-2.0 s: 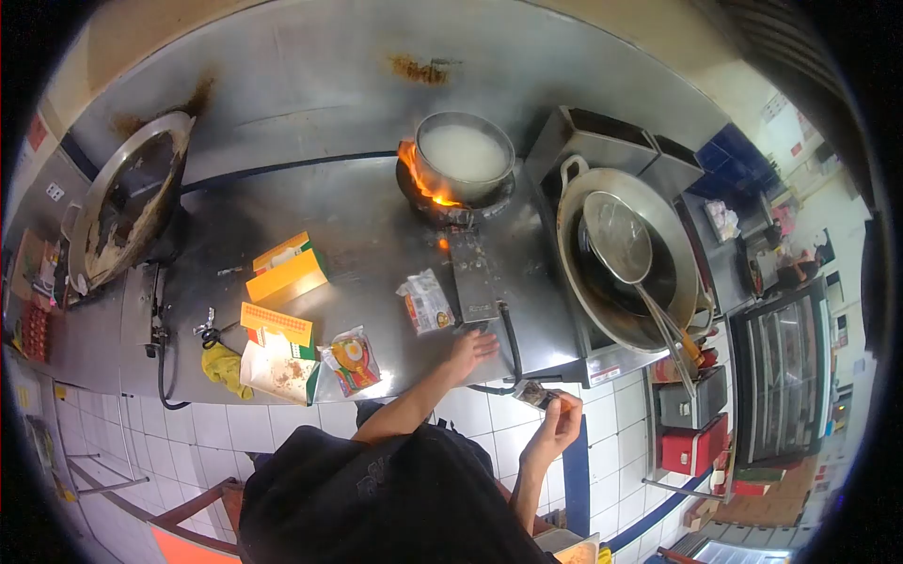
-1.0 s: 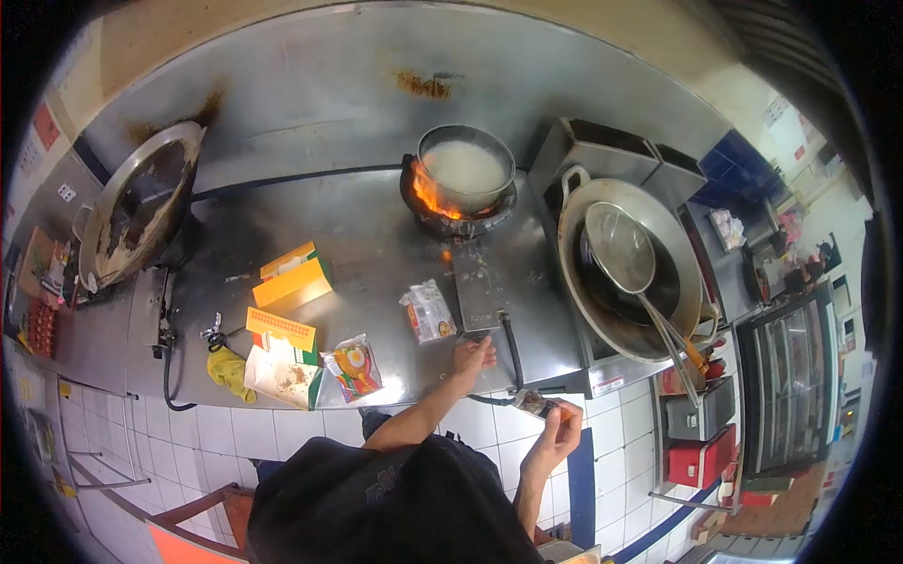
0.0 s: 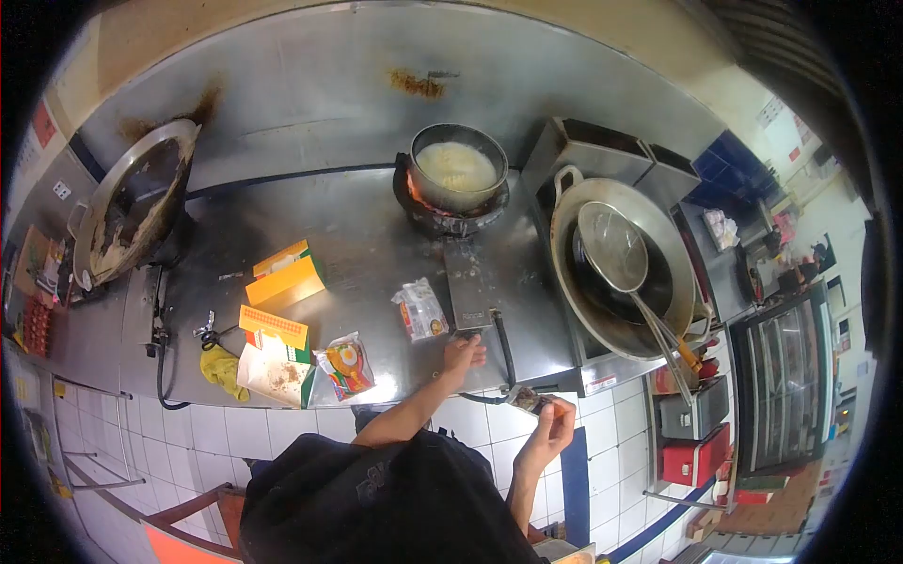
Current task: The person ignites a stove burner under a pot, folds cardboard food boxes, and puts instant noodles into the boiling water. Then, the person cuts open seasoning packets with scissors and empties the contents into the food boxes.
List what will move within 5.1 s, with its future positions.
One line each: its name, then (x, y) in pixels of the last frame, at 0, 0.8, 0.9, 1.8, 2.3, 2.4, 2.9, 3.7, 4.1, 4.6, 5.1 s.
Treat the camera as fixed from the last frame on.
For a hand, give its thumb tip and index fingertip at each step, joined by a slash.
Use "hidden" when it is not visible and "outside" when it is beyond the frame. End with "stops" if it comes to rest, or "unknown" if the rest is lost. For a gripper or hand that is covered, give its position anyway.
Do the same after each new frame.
small dark sauce sachet: (528, 400) (527, 400) (527, 401) (528, 403) (527, 402) (527, 402) (528, 402) (525, 402) (501, 395) (470, 386) (265, 387)
left hand: (479, 336)/(479, 345) (479, 336)/(479, 346) (479, 336)/(479, 346) (479, 337)/(479, 346) (479, 337)/(478, 345) (479, 336)/(478, 345) (476, 335)/(482, 340) (474, 335)/(482, 340) (474, 335)/(483, 340) (435, 396)/(438, 379) (277, 393)/(270, 384)

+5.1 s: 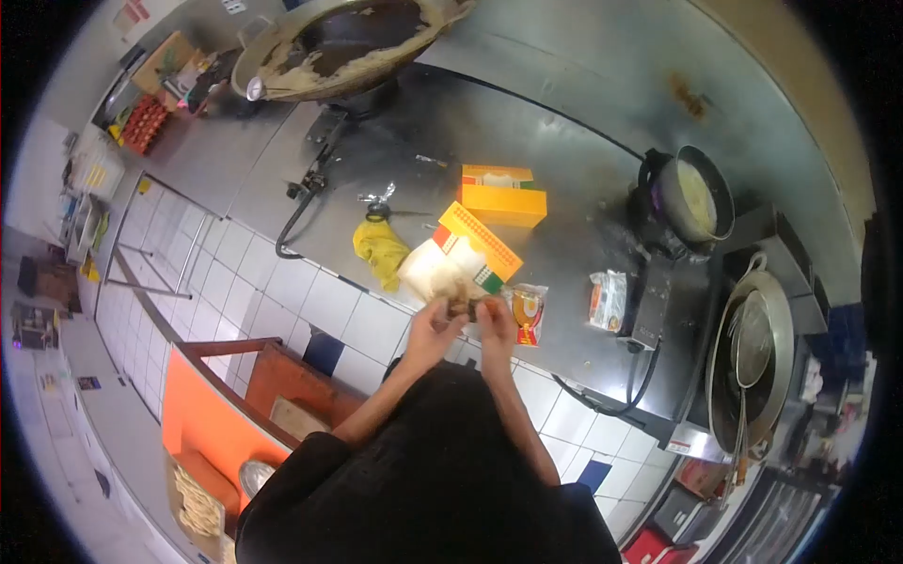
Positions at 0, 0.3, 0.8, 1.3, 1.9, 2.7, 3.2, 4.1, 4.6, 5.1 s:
small dark sauce sachet: (461, 306) (420, 287) (436, 279) (439, 281) (442, 277) (446, 278) (439, 286) (435, 291) (438, 280) (442, 281)
left hand: (471, 319)/(465, 304) (425, 294)/(419, 286) (422, 289)/(431, 278) (429, 284)/(427, 280) (433, 276)/(431, 276) (446, 277)/(442, 274) (438, 280)/(442, 292) (437, 293)/(447, 298) (444, 275)/(449, 276) (447, 280)/(452, 293)
right hand: (484, 304)/(482, 299) (439, 294)/(435, 286) (438, 289)/(428, 285) (438, 291)/(432, 284) (441, 281)/(445, 270) (428, 281)/(432, 284) (448, 278)/(439, 285) (443, 291)/(423, 303) (429, 291)/(442, 276) (434, 288)/(429, 276)

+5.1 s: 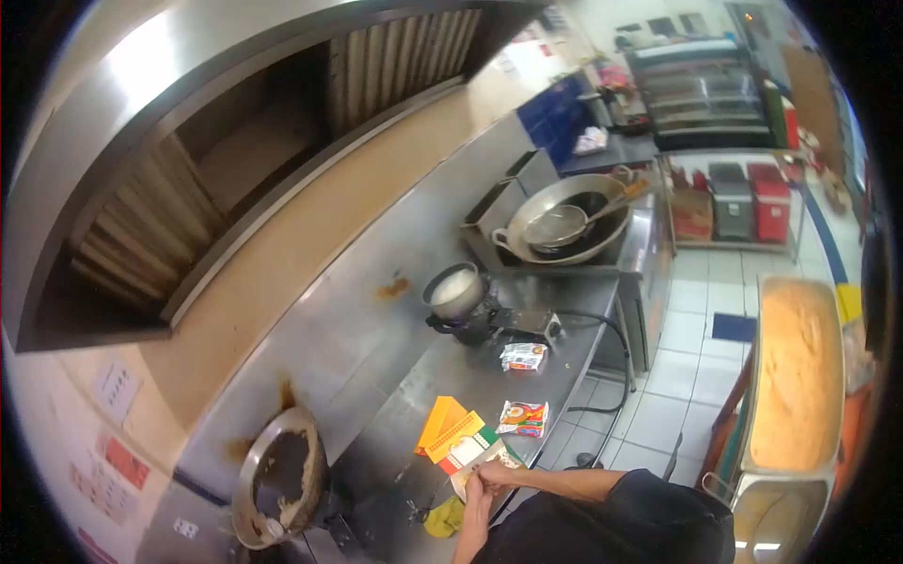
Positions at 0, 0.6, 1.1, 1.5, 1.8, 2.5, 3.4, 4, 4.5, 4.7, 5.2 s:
small dark sauce sachet: (475, 468) (475, 463) (472, 479) (490, 430) hidden hidden hidden hidden hidden hidden hidden
colorful instant noodle wrapper: (523, 417) (523, 417) (520, 419) (534, 408) (536, 388) (562, 366) (532, 379) (522, 388) (520, 402) (522, 408) (516, 409)
white instant noodle wrapper: (523, 357) (523, 357) (523, 357) (523, 357) (523, 357) (523, 355) (520, 369) (511, 371) (514, 383) (515, 389) (511, 400)
left hand: (478, 466)/(490, 465) (476, 467)/(482, 462) (472, 480)/(481, 480) (492, 435)/(489, 432) (505, 369)/(502, 371) (506, 341)/(500, 344) (457, 435)/(453, 432) (441, 483)/(439, 480) (400, 511)/(399, 513) (408, 510)/(399, 510) (408, 490)/(408, 492)
right hand: (475, 471)/(468, 476) (481, 466)/(480, 471) (508, 433)/(510, 410) (532, 417)/(526, 382) (534, 395)/(531, 365) (563, 360)/(558, 340) (521, 378)/(519, 377) (501, 401)/(502, 392) (501, 411)/(504, 400) (507, 420)/(509, 410) (504, 418)/(509, 416)

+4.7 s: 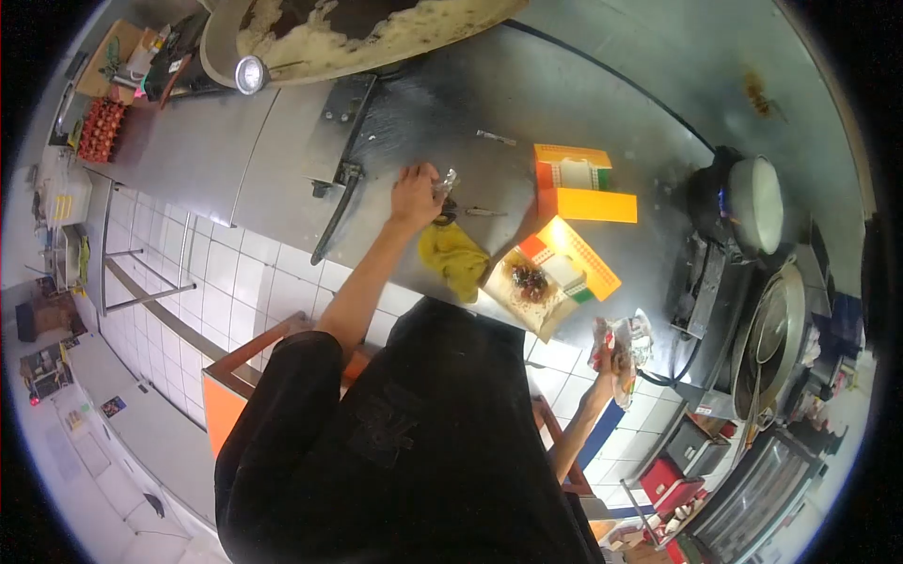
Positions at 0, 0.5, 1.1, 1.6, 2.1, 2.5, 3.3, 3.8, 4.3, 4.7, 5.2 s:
colorful instant noodle wrapper: (612, 355) (615, 352) (652, 305) (654, 301) (654, 301) (654, 301) (661, 285) (677, 329) (669, 500) (669, 530) (643, 559)
white instant noodle wrapper: (636, 337) (625, 332) (667, 285) (673, 285) (673, 285) (673, 285) (676, 280) (684, 382) (672, 486) (676, 518) (644, 557)
silver foil sachet scraps: (446, 183) (462, 174) (481, 164) (437, 191) (504, 186) (559, 196) (556, 213) (642, 325) (666, 428) (684, 482) (651, 538)
left hand: (439, 194)/(433, 181) (472, 175)/(468, 172) (496, 160)/(491, 159) (450, 189)/(447, 196) (525, 199)/(524, 203) (592, 218)/(590, 216) (590, 238)/(584, 242) (676, 358)/(669, 358) (683, 456)/(683, 454) (674, 512)/(673, 513) (648, 549)/(645, 552)
right hand: (601, 347)/(614, 343) (604, 349)/(606, 348) (648, 335)/(673, 326) (684, 336)/(674, 333) (688, 339)/(677, 335) (688, 338)/(677, 334) (642, 303)/(683, 282) (660, 333)/(683, 340) (666, 499)/(682, 499) (672, 527)/(675, 528) (650, 558)/(644, 560)

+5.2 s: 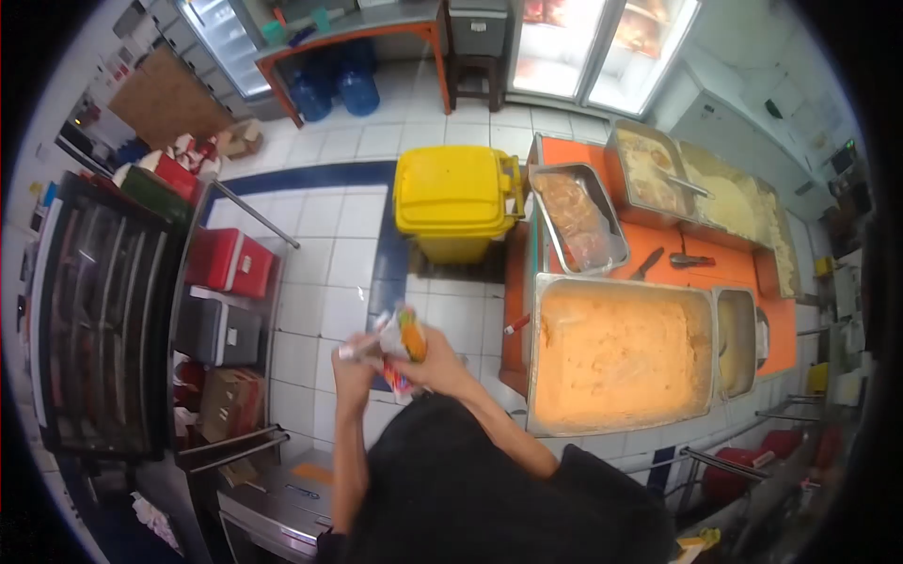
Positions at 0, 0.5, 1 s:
colorful instant noodle wrapper: (404, 344) (435, 179) (445, 189)
white instant noodle wrapper: (388, 336) (427, 243) (451, 191)
silver foil sachet scraps: (358, 347) (416, 188) hidden
yellow trash bin lid: (451, 190) (451, 190) (449, 170)
left hand: (383, 352)/(382, 339) (407, 202)/(412, 206) (408, 177)/(407, 182)
right hand: (393, 360)/(390, 333) (428, 174)/(436, 170) (439, 184)/(449, 187)

